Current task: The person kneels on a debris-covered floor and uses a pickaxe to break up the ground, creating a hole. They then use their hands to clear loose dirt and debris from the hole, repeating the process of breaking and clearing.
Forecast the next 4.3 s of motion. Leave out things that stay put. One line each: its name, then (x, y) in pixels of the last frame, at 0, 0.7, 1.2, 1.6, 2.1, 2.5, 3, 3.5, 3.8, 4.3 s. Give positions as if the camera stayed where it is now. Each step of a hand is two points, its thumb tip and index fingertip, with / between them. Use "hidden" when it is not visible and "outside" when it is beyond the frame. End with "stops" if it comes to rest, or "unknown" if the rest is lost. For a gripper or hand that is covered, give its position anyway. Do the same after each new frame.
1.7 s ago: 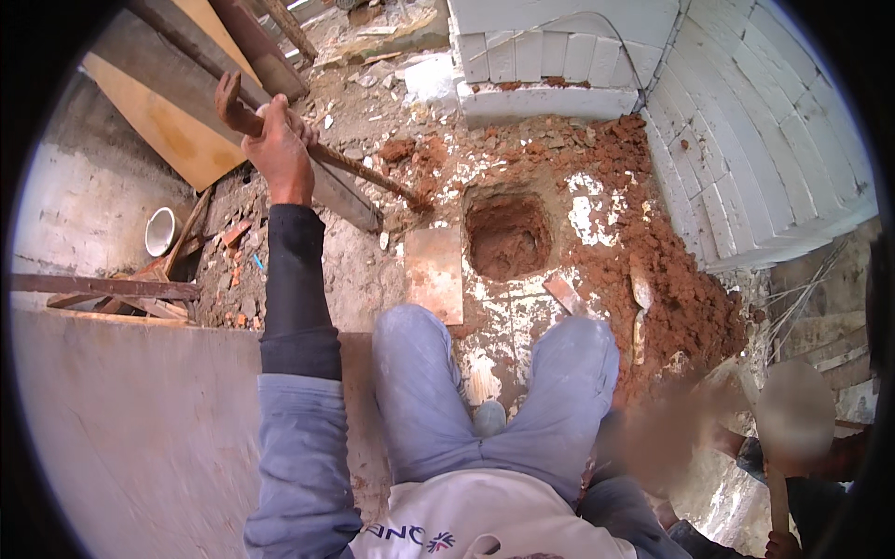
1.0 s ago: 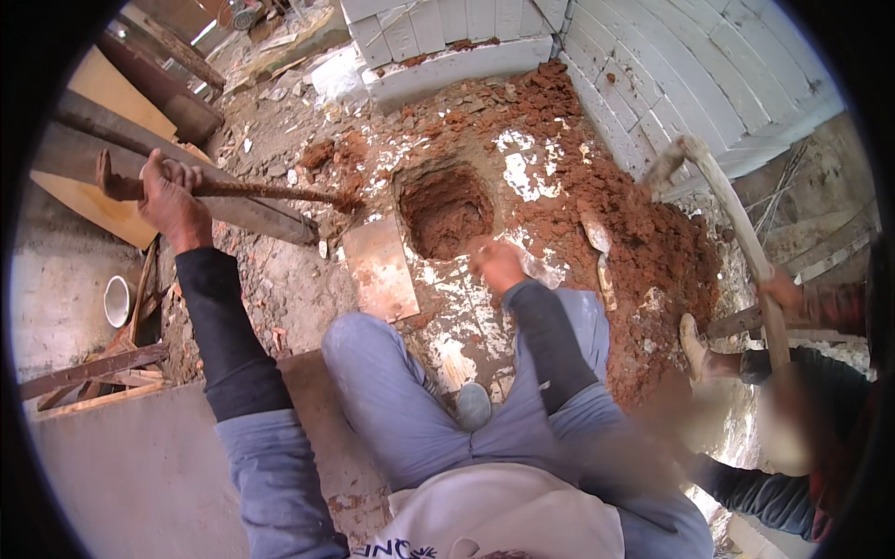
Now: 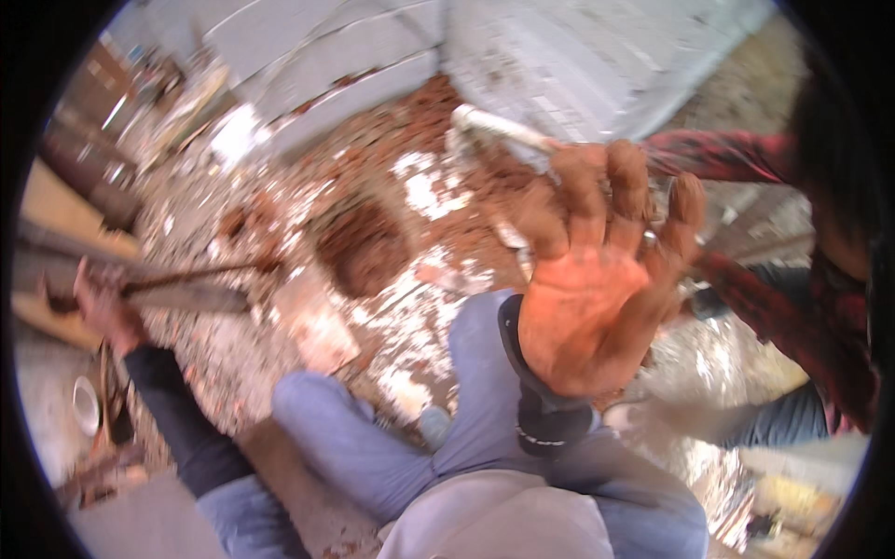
rusty rebar crowbar: (165, 281) (163, 284) (144, 289) (147, 280) (169, 275) (156, 282) (155, 284) (159, 280) (150, 282) (150, 281)
left hand: (94, 272)/(85, 257) (102, 270)/(89, 258) (86, 264)/(93, 273) (85, 257)/(95, 274) (82, 264)/(95, 294) (80, 267)/(94, 299) (80, 266)/(93, 295) (81, 264)/(94, 288) (87, 260)/(95, 275) (87, 261)/(96, 274)
right hand: (702, 323)/(709, 205) (483, 229)/(469, 214) (364, 338)/(364, 330) (380, 367)/(360, 362) (374, 362)/(370, 359) (484, 192)/(488, 189) (518, 255)/(530, 246) (529, 275)/(529, 262) (529, 271)/(536, 265) (518, 268)/(520, 262)

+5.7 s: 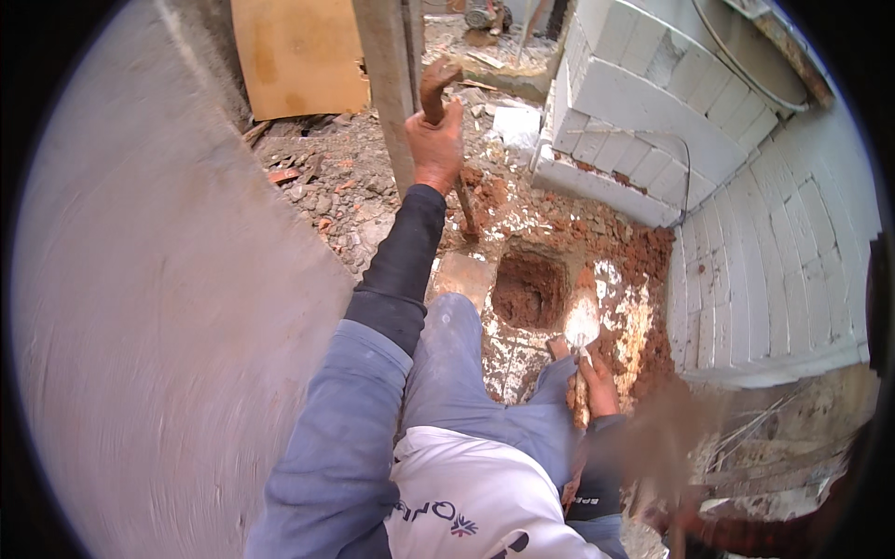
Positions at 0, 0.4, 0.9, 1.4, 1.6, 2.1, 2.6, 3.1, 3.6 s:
rusty rebar crowbar: (453, 170) (443, 168) (452, 161) (450, 161) (450, 167) (437, 151) (441, 154) (428, 148) (453, 147)
wooden-handled trowel: (582, 331) (566, 301) (556, 319) (551, 316) (549, 316) (516, 289) (472, 333) (525, 289) (542, 299)
left hand: (454, 104)/(453, 128) (442, 107)/(440, 134) (443, 98)/(442, 123) (437, 92)/(436, 111) (442, 95)/(444, 115) (419, 90)/(425, 88) (406, 83)/(410, 95) (408, 85)/(408, 103) (435, 79)/(433, 107)
right hand: (580, 359)/(575, 358) (564, 335)/(560, 334) (551, 353)/(548, 346) (546, 352)/(542, 349) (548, 352)/(545, 349) (511, 329)/(519, 320) (465, 364)/(466, 354) (515, 327)/(520, 324) (535, 333)/(530, 340)

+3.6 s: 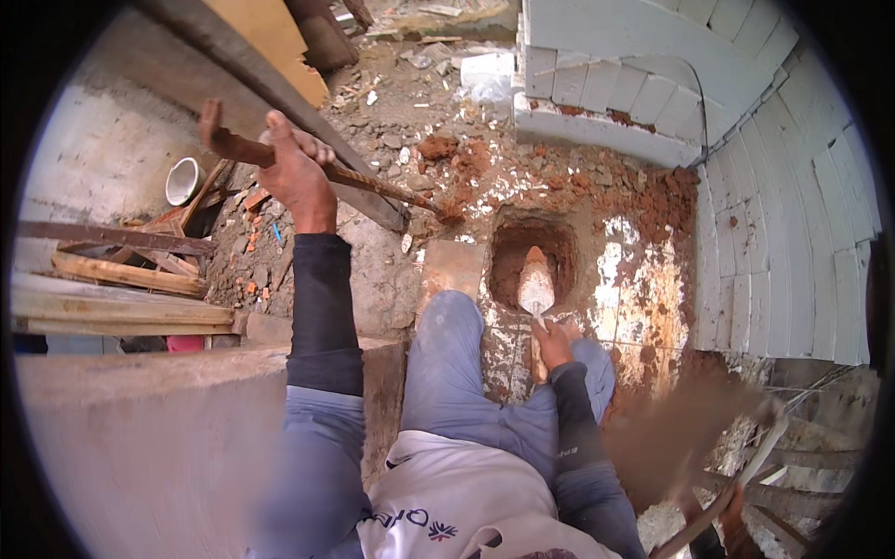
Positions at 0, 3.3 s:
wooden-handled trowel: (536, 295) (530, 272)
left hand: (280, 108)/(297, 139) (301, 101)/(285, 99)
right hand: (541, 323)/(541, 326) (534, 287)/(537, 290)

